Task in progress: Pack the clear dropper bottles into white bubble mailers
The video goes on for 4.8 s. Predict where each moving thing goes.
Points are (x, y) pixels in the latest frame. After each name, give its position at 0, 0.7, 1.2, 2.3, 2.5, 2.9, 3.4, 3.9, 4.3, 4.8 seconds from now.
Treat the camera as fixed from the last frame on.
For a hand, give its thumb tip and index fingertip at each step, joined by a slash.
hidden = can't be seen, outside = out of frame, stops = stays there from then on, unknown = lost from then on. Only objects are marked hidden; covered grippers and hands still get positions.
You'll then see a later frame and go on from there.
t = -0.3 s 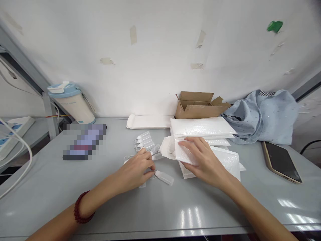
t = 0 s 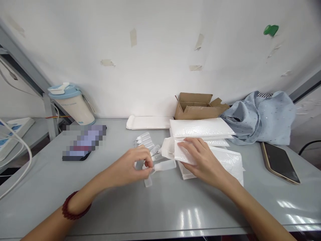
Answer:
white bubble mailer: (203, 157) (195, 167) (197, 162) (200, 160) (200, 161) (193, 169) (192, 168) (195, 155) (186, 169) (182, 168)
clear dropper bottle: (164, 165) (158, 168) hidden hidden hidden hidden hidden hidden hidden hidden
clear dropper bottle: (148, 181) (148, 181) (148, 181) (157, 192) (158, 175) (158, 166) hidden hidden hidden hidden
left hand: (150, 168)/(149, 172) (152, 168)/(154, 172) (152, 159)/(153, 165) (147, 196)/(144, 199) (152, 182)/(148, 182) (158, 165)/(160, 170) (156, 168)/(161, 174) (136, 165)/(121, 168) (161, 172)/(155, 180) (156, 155)/(149, 175)
right hand: (185, 159)/(178, 146) (186, 171)/(167, 161) (187, 165)/(174, 152) (185, 162)/(176, 150) (185, 163)/(176, 150) (181, 172)/(168, 160) (179, 173)/(168, 159) (187, 161)/(181, 144) (178, 177)/(168, 159) (176, 173)/(164, 162)

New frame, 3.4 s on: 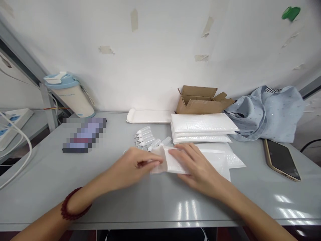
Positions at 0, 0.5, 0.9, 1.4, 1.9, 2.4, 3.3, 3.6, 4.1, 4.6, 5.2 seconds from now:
white bubble mailer: (193, 163) (196, 150) (183, 165) (184, 162) (190, 161) (190, 162) (211, 153) (216, 155) (219, 151) stops
white bubble mailer: (150, 116) (150, 116) (150, 116) (150, 116) (150, 116) (150, 116) (150, 116) (150, 116) (150, 116) (152, 116) (142, 113)
left hand: (156, 162)/(161, 168) (137, 158)/(121, 161) (161, 165)/(155, 173) (156, 149)/(149, 168) (157, 164)/(166, 163) (158, 165)/(167, 161) (186, 155)/(185, 155) (186, 151)/(181, 159) (152, 120)/(149, 123) (149, 120)/(153, 119) (123, 117)/(131, 111)
right hand: (180, 167)/(169, 153) (188, 155)/(183, 138) (179, 171)/(169, 153) (177, 167)/(165, 156) (177, 165)/(168, 156) (180, 170)/(169, 160) (209, 146)/(210, 154) (203, 148)/(207, 156) (199, 150)/(200, 158) (197, 149)/(195, 157) (199, 145)/(193, 139)

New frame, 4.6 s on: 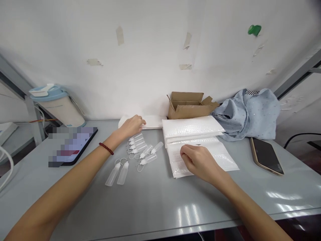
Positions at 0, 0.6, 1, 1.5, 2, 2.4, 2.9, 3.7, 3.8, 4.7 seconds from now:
white bubble mailer: (144, 122) (133, 120) (157, 149) (164, 153) (174, 166) (177, 171) (184, 164) stops
clear dropper bottle: (123, 173) (123, 173) (123, 173) (123, 173) (123, 173) (123, 173) (123, 173) (144, 152) (146, 152) hidden
clear dropper bottle: (113, 175) (113, 175) (113, 175) (113, 175) (113, 175) (113, 175) (113, 175) hidden hidden (116, 165)
left hand: (141, 126)/(145, 125) (113, 125)/(121, 119) (151, 161)/(160, 153) (139, 146)/(137, 130) (151, 168)/(151, 168) (155, 169)/(146, 175) (134, 155)/(131, 161) (136, 151)/(131, 155) (137, 154)/(133, 157) (117, 168)/(116, 165)
right hand: (187, 153)/(185, 161) (187, 149)/(181, 144) (167, 178)/(172, 140) (175, 169)/(166, 143) (172, 179)/(160, 157) (168, 182)/(154, 166) (175, 171)/(165, 160) (173, 170)/(165, 159) stops

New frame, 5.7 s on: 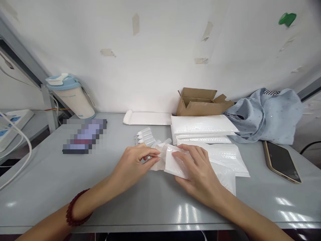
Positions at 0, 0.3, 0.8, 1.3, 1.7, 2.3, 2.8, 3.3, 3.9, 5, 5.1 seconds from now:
white bubble mailer: (193, 166) (197, 163) (206, 156) (199, 163) (192, 176) (187, 163) (197, 156) (196, 161) (201, 163) (220, 150) (220, 150)
clear dropper bottle: (151, 156) (151, 156) (157, 156) (154, 152) hidden hidden hidden hidden hidden hidden hidden
left hand: (158, 157)/(161, 155) (149, 145)/(153, 146) (148, 162)/(145, 170) (150, 152)/(147, 158) (166, 169)/(167, 181) (157, 150)/(160, 149) (155, 149)/(162, 145) (156, 160)/(170, 153) (160, 163)/(169, 159) (183, 164)/(180, 172) (183, 159)/(180, 172)
right hand: (181, 170)/(174, 156) (185, 166)/(180, 151) (189, 154)/(189, 141) (187, 166)/(179, 153) (180, 179)/(169, 167) (186, 165)/(170, 151) (187, 159)/(171, 147) (184, 164)/(170, 154) (181, 172)/(169, 161) (184, 158)/(185, 166) (183, 157)/(185, 166)

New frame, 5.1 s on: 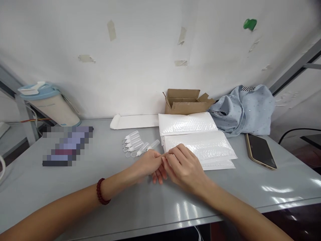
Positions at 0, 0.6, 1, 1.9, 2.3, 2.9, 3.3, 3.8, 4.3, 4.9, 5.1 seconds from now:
white bubble mailer: (135, 121) (135, 121) (131, 122) (116, 123) (144, 142) (152, 146) (161, 166) (176, 176) (178, 176) (182, 176) (188, 169)
right hand: (167, 157)/(170, 166) (169, 153)/(171, 161) (169, 153)/(171, 161) (173, 150)/(172, 145) (162, 172)/(165, 137) (172, 167)/(165, 142) (167, 183)/(154, 155) (164, 189)/(148, 164) (163, 182)/(146, 169) (164, 178)/(151, 169) (173, 169)/(159, 159)

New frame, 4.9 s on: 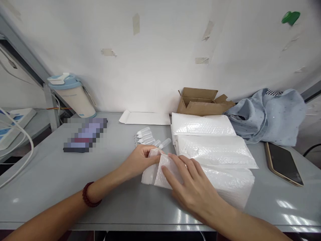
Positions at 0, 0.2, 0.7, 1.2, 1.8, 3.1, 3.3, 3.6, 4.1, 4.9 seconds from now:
white bubble mailer: (198, 178) (206, 172) (200, 172) (198, 175) (200, 175) (199, 177) (200, 177) (198, 177) stops
clear dropper bottle: (165, 143) (165, 143) (165, 143) (165, 143) (165, 143) (164, 150) hidden hidden hidden hidden
left hand: (164, 155)/(163, 159) (155, 142)/(155, 143) (153, 142)/(154, 145) (150, 141)/(151, 140) (150, 144)/(159, 141) (157, 144)/(160, 146) (159, 149)/(166, 154) (151, 139)/(160, 147) (141, 149)/(139, 153) (146, 141)/(146, 141)
right hand: (178, 177)/(165, 167) (187, 169)/(175, 157) (187, 171)/(179, 147) (184, 171)/(179, 146) (187, 163)/(194, 137) (184, 170)/(185, 144) (184, 171)/(185, 144) (183, 171)/(184, 146) (184, 170)/(185, 144) (181, 169)/(183, 144)

